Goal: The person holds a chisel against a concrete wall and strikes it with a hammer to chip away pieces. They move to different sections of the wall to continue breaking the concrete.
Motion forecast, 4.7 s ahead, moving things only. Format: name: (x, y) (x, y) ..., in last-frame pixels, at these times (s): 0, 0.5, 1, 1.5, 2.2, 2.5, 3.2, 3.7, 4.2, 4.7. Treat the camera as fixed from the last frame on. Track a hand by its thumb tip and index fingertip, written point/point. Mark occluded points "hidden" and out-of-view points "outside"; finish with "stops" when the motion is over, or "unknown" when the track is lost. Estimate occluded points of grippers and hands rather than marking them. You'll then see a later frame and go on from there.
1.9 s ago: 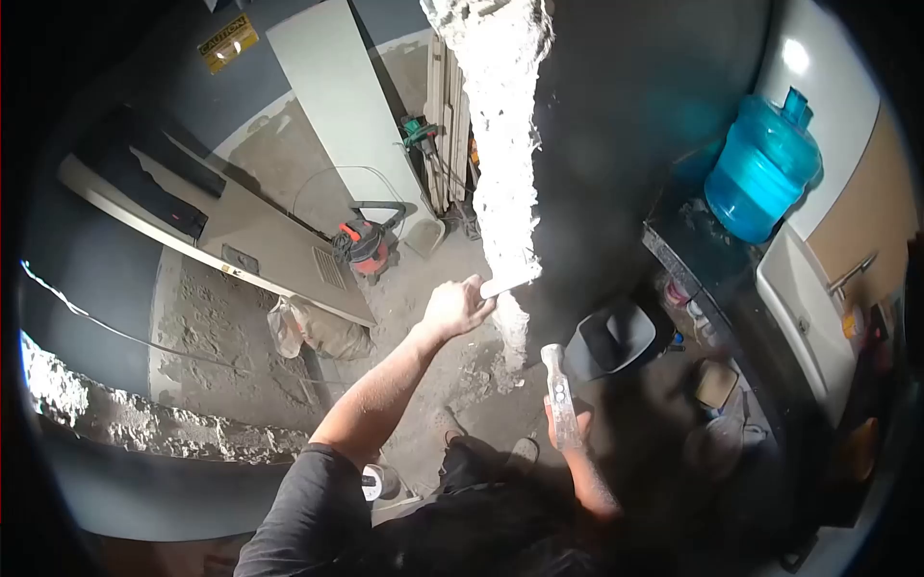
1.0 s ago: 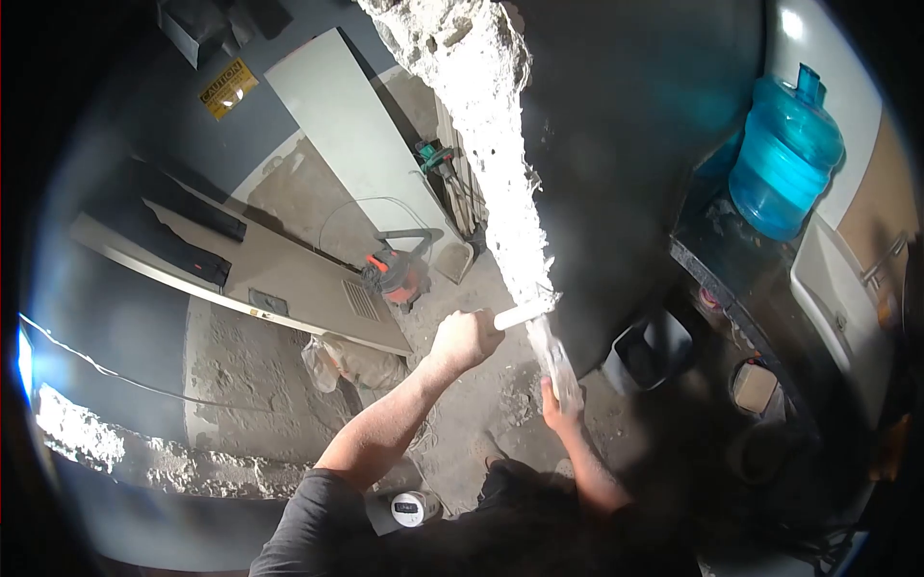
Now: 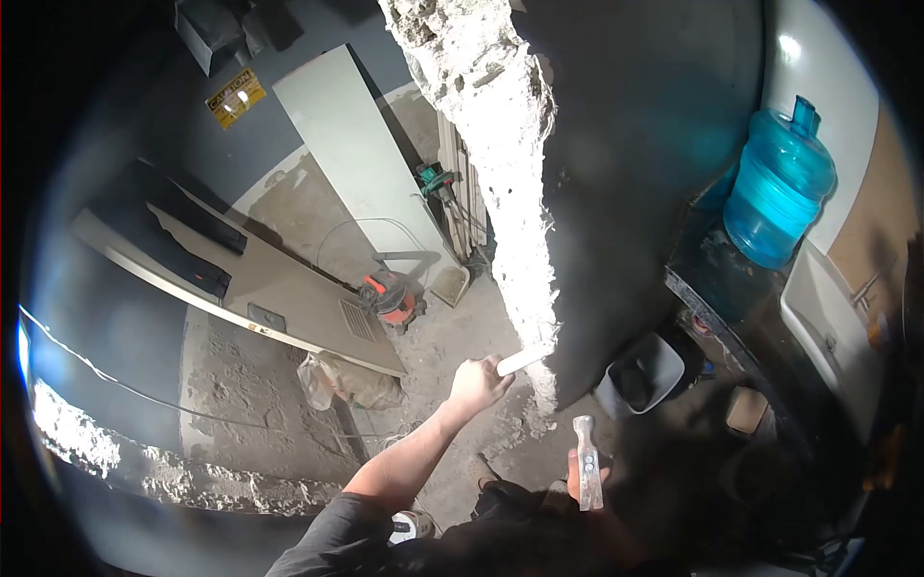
flat metal chisel: (518, 361) (517, 350) (520, 348) (520, 347) (534, 353) (534, 349) (534, 352) (529, 353) (532, 355) (528, 348)
claw hammer with wooden handle: (588, 463) (556, 407) (567, 436) (572, 430) (592, 469) (605, 410) (575, 395) (604, 500) (605, 482) (590, 446)
right hand: (569, 457)/(579, 455) (554, 418)/(554, 418) (552, 424)/(559, 427) (547, 424)/(561, 419) (550, 435)/(555, 421) (571, 421)/(572, 432) (553, 412)/(559, 409) (561, 441)/(558, 451) (562, 437)/(565, 450) (551, 434)/(554, 447)

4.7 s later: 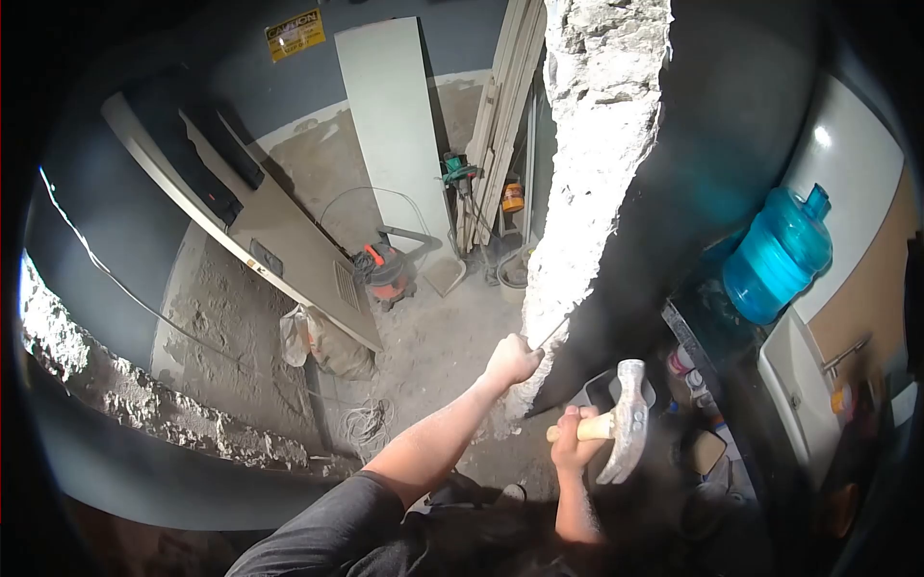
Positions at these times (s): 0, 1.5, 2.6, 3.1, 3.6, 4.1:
flat metal chisel: (550, 336) (549, 335) (519, 371) (536, 341) (538, 344) (535, 336)
claw hammer with wooden handle: (603, 427) (604, 432) (594, 436) (602, 463) (568, 390) (558, 437)
left hand: (540, 352)/(524, 358) (541, 350)/(524, 356) (512, 378)/(501, 374) (530, 349)/(518, 345) (538, 355)/(524, 356) (526, 344)/(515, 345)
right hand: (570, 412)/(571, 424) (567, 405)/(566, 417) (569, 427)/(576, 432) (589, 430)/(588, 439) (560, 406)/(560, 413) (553, 407)/(557, 416)

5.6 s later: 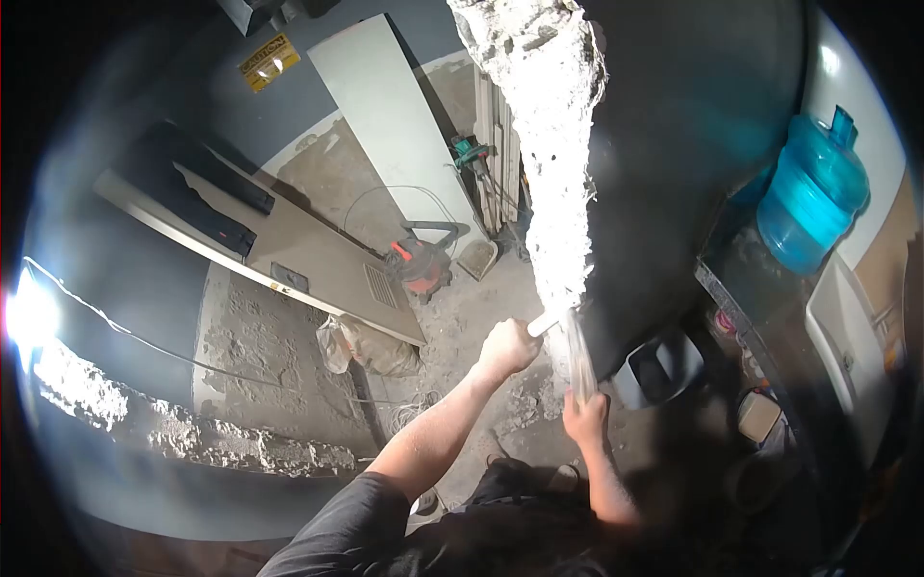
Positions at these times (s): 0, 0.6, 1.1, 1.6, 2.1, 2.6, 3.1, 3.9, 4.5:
flat metal chisel: (544, 322) (549, 319) (541, 325) (541, 327) (548, 319) (547, 316) (541, 315) (528, 311) (531, 320)
claw hammer with wooden handle: (579, 365) (594, 390) (602, 372) (610, 411) (580, 370) (607, 410) (600, 444) (568, 399) (550, 410)
left hand: (538, 336)/(527, 339) (538, 337)/(529, 343) (535, 333)/(530, 338) (546, 339)/(534, 344) (540, 338)/(533, 343) (542, 336)/(532, 342) (536, 338)/(531, 341) (514, 330)/(514, 334) (518, 333)/(519, 337)
right hand: (568, 392)/(576, 398) (570, 390)/(572, 397) (573, 393)/(578, 398) (571, 397)/(573, 398) (561, 386)/(568, 385) (569, 397)/(571, 410) (562, 404)/(563, 412) (552, 394)/(554, 397) (539, 398)/(544, 404)

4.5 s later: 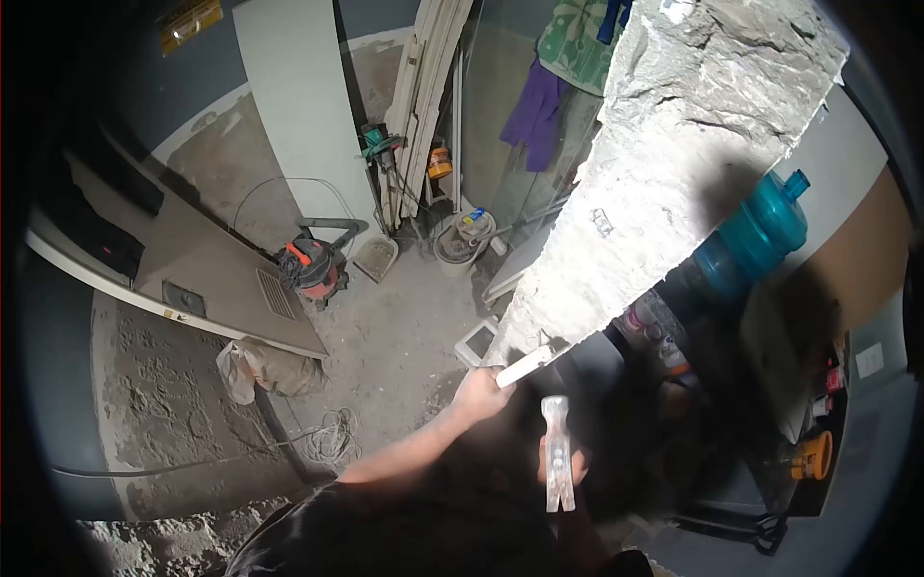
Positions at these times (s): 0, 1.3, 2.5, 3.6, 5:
flat metal chisel: (523, 366) (540, 358) (540, 375) (553, 379) (564, 373)
claw hammer with wooden handle: (557, 454) (602, 452) (579, 452) (597, 437) (615, 412)
left hand: (512, 382)/(508, 384) (539, 384)/(532, 384) (536, 392)/(525, 390) (558, 392)/(550, 403) (568, 391)/(561, 397)
right hand: (543, 445)/(549, 450) (572, 435)/(583, 439) (573, 471)/(583, 472) (587, 443)/(587, 448) (594, 439)/(596, 448)

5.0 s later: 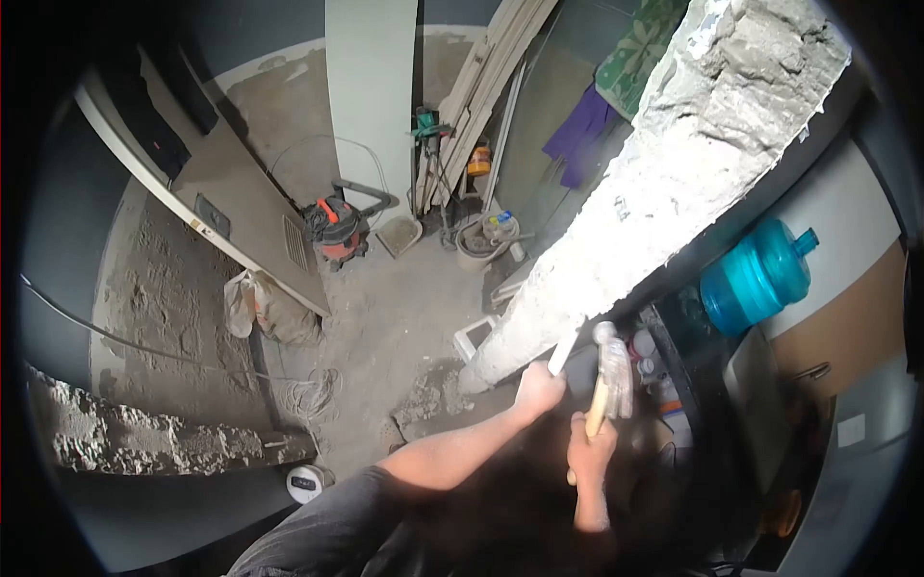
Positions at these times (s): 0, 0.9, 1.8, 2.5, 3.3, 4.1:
claw hammer with wooden handle: (603, 392) (597, 430) (586, 423) (596, 378) (595, 380) (590, 366)
right hand: (580, 414)/(580, 425) (573, 414)/(575, 418) (567, 436)/(570, 439) (582, 406)/(582, 412) stops

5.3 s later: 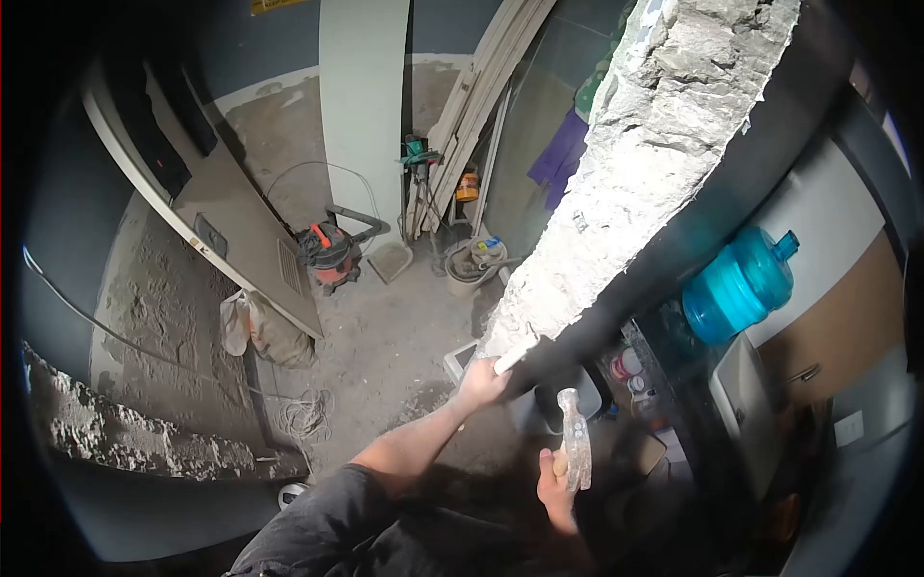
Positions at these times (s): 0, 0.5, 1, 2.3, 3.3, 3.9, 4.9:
flat metal chisel: (513, 355) (509, 352) (508, 345) (515, 356) (514, 384) (516, 362) (515, 364)
claw hammer with wooden handle: (572, 444) (521, 410) (500, 411) (558, 440) (543, 453) (547, 457) (568, 462)
left hand: (507, 371)/(504, 371) (504, 365)/(501, 368) (504, 360)/(499, 366) (514, 374)/(507, 376) (502, 386)/(492, 386) (507, 376)/(500, 377) (506, 381)/(493, 384)
right hand: (543, 452)/(546, 455) (523, 422)/(529, 426) (507, 412)/(515, 409) (538, 458)/(541, 464) (527, 455)/(530, 458) (534, 432)/(537, 434) (548, 435)/(547, 441)

